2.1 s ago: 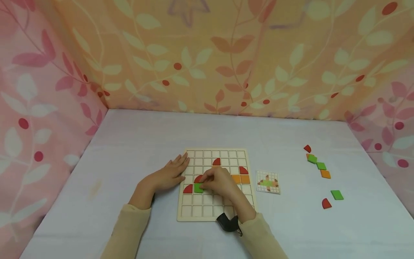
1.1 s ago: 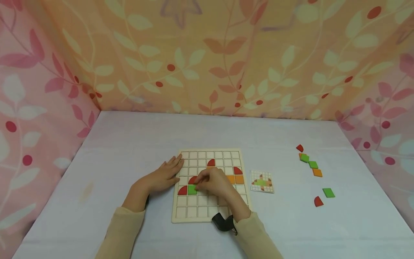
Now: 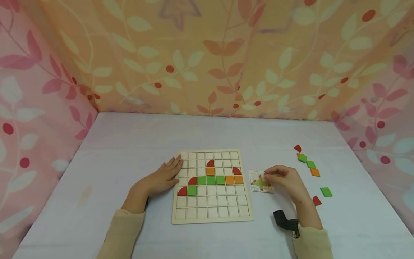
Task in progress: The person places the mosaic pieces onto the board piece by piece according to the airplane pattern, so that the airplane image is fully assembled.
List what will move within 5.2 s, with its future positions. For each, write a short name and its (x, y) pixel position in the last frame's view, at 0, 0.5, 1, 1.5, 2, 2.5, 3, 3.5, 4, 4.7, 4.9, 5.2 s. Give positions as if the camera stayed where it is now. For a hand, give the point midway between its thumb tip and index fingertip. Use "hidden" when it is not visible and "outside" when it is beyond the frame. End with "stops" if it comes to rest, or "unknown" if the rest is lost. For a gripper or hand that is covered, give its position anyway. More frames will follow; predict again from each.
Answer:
green square tile: (326, 192) (326, 192) (326, 192) (325, 190) (324, 188) (316, 182) (309, 175) (294, 166) (278, 164) (235, 165) (227, 167) (210, 177)
right hand: (264, 174) (311, 172) (331, 184) (327, 189) (328, 190) (320, 182) (313, 173) (298, 165) (281, 163) (236, 164) (226, 167) (210, 175)

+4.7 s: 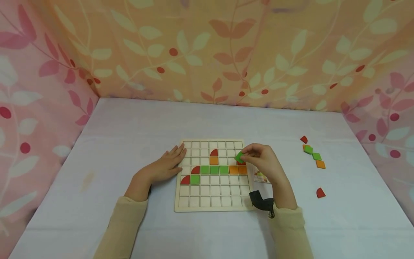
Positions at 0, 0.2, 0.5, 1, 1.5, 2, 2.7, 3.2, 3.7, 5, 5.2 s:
green square tile: (239, 158) (231, 159) (213, 168) (206, 177) (206, 179) stops
right hand: (240, 156) (230, 159) (214, 166) (206, 175) (205, 177) (206, 177) (206, 177) (220, 165) (251, 152) (303, 151) (309, 150)

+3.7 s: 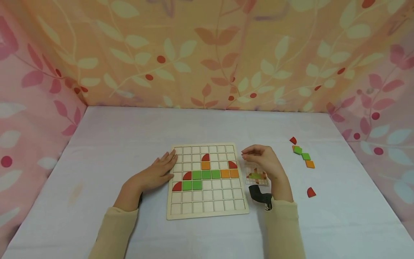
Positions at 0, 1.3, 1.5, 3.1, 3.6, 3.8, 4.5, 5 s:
green square tile: (306, 156) hidden hidden (305, 156) (305, 157) (302, 157) (290, 153) (277, 153)
right hand: (242, 155) (292, 151) (298, 151) (307, 157) (307, 158) (304, 155) (294, 152) (282, 152)

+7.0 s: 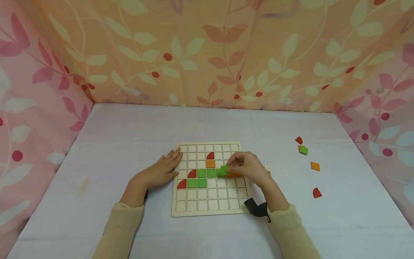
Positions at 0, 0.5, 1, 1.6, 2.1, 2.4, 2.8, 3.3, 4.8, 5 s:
green square tile: (225, 170) (215, 179) (213, 182) stops
right hand: (226, 170) (216, 178) (213, 181) (214, 182) (214, 182) (215, 181) (241, 169) (267, 161) (299, 152) (303, 152)

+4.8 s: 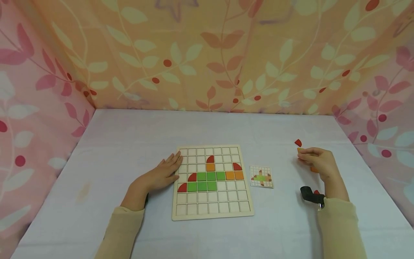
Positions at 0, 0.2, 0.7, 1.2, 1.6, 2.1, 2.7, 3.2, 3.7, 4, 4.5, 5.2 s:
green square tile: (302, 152) (302, 152) (302, 152) (303, 157) (303, 158) (302, 157) (299, 158) (295, 156) (283, 157) (276, 157) (263, 160) (240, 169)
right hand: (298, 154) (302, 154) (306, 152) (306, 152) (305, 154) (304, 158) (302, 157) (296, 156) (286, 156) (278, 156) (265, 159) (241, 169)

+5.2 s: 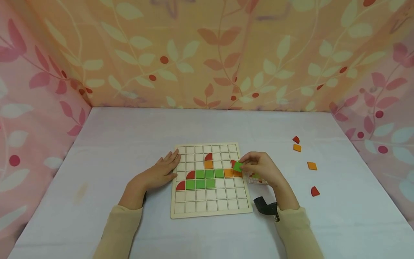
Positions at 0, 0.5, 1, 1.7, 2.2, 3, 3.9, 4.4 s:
green square tile: (238, 167) (224, 178) (221, 182) stops
right hand: (239, 166) (225, 177) (222, 181) (222, 181) (222, 181) (248, 165) (286, 159) (299, 159)

